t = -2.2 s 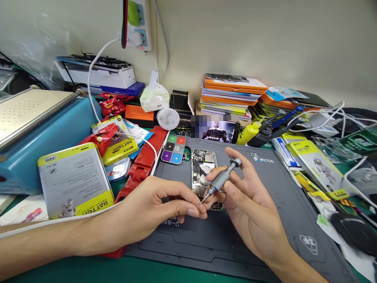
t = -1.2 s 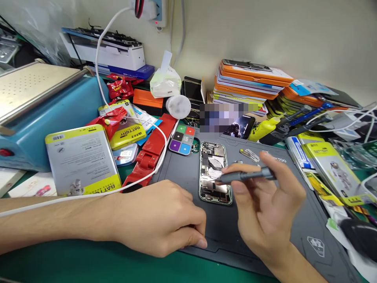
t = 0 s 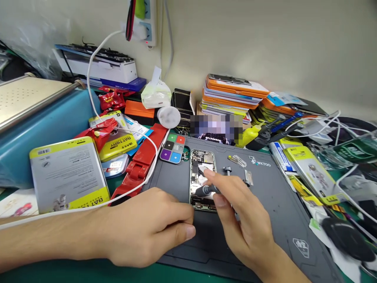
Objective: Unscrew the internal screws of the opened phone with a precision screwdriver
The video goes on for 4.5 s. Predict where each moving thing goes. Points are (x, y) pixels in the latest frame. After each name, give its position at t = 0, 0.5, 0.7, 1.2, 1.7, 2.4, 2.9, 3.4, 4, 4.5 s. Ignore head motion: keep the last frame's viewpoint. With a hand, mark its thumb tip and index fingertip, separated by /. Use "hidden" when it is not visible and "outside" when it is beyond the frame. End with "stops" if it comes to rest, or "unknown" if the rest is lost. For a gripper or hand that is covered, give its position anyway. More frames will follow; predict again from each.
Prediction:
gray precision screwdriver: (207, 189) (206, 190) (207, 190) (208, 190) (208, 190) (219, 185) (228, 185) (229, 181) stops
left hand: (195, 231)/(174, 238) (197, 225)/(173, 236) (198, 225)/(175, 235) (197, 219)/(178, 233) (194, 194)/(181, 211) (197, 191)/(197, 198) (198, 186)/(201, 197) (198, 187)/(203, 196) (200, 191)/(205, 195) (200, 192)/(204, 199)
right hand: (218, 197)/(208, 170) (215, 197)/(206, 170) (214, 198)/(206, 170) (207, 200)/(207, 174) (207, 197)/(208, 170) (218, 193)/(234, 162) (231, 187)/(250, 156) (233, 182)/(247, 154) (233, 179)/(246, 153) (232, 178)/(241, 152)

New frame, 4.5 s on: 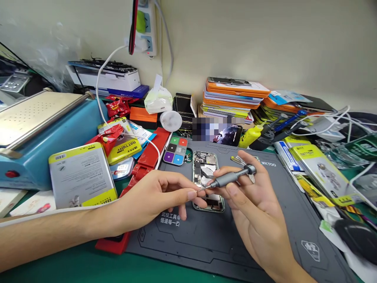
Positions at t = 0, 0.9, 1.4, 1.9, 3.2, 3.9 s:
left hand: (201, 192)/(206, 199) (202, 196)/(207, 203) (202, 196)/(207, 202) (202, 195)/(207, 201) (202, 196)/(208, 200) (202, 201)/(208, 207)
right hand: (232, 178)/(240, 153) (229, 178)/(232, 153) (229, 178)/(233, 152) (233, 179)/(243, 152) (229, 178)/(232, 151) (237, 171)/(236, 149)

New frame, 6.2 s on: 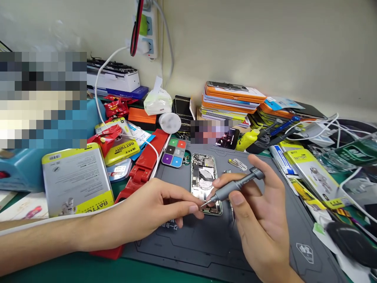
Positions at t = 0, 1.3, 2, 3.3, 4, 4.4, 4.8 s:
gray precision screwdriver: (229, 189) (221, 184) (220, 185) (230, 179) (217, 177) (214, 178) (210, 179)
left hand: (198, 207)/(207, 214) (199, 205)/(209, 209) (200, 207)/(208, 212) (193, 217)/(201, 222) (176, 213)/(186, 213) (172, 214)/(187, 212) (178, 215)/(188, 213)
right hand: (239, 186)/(252, 158) (228, 176)/(234, 153) (226, 178)/(232, 156) (234, 174)/(245, 152) (216, 183)/(225, 157) (214, 184)/(222, 158) (211, 186)/(217, 159)

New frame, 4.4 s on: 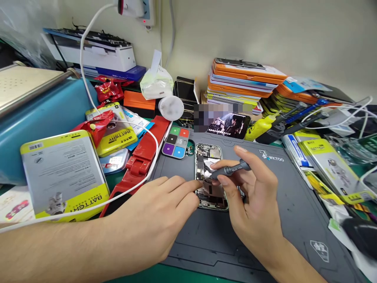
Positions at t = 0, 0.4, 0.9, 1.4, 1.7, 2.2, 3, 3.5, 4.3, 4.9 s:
gray precision screwdriver: (224, 171) (220, 173) (219, 172) (218, 174) (218, 174) (217, 174) (224, 172) (224, 172) (246, 167) (242, 178)
left hand: (175, 210)/(191, 207) (181, 210)/(192, 208) (184, 209)/(193, 210) (185, 210)/(194, 209) (187, 211)/(194, 207) (194, 209)/(199, 205) (192, 209)/(193, 212) (183, 216)/(190, 211) (204, 185)/(199, 199) (204, 201)/(211, 202)
right hand: (223, 178)/(237, 148) (220, 180)/(232, 149) (226, 180)/(230, 144) (226, 181)/(221, 151) (226, 181)/(224, 153) (225, 185)/(222, 159) (224, 182)/(230, 150) (221, 182)/(228, 149) (252, 167)/(269, 137) (248, 178)/(266, 147)

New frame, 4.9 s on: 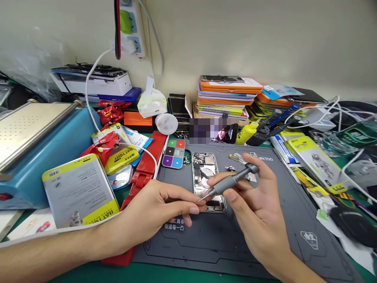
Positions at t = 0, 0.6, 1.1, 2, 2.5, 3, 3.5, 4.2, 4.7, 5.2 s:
gray precision screwdriver: (226, 183) (219, 183) (217, 182) (215, 182) stops
left hand: (200, 206)/(206, 206) (199, 208)/(209, 209) (200, 209)/(209, 210) (202, 211)/(211, 213) (201, 209)/(210, 211) (203, 214)/(213, 211) (204, 213)/(212, 214) stops
right hand: (231, 183)/(242, 156) (226, 184)/(231, 155) (225, 179)/(226, 154) (222, 178)/(220, 153) (220, 178)/(220, 154) stops

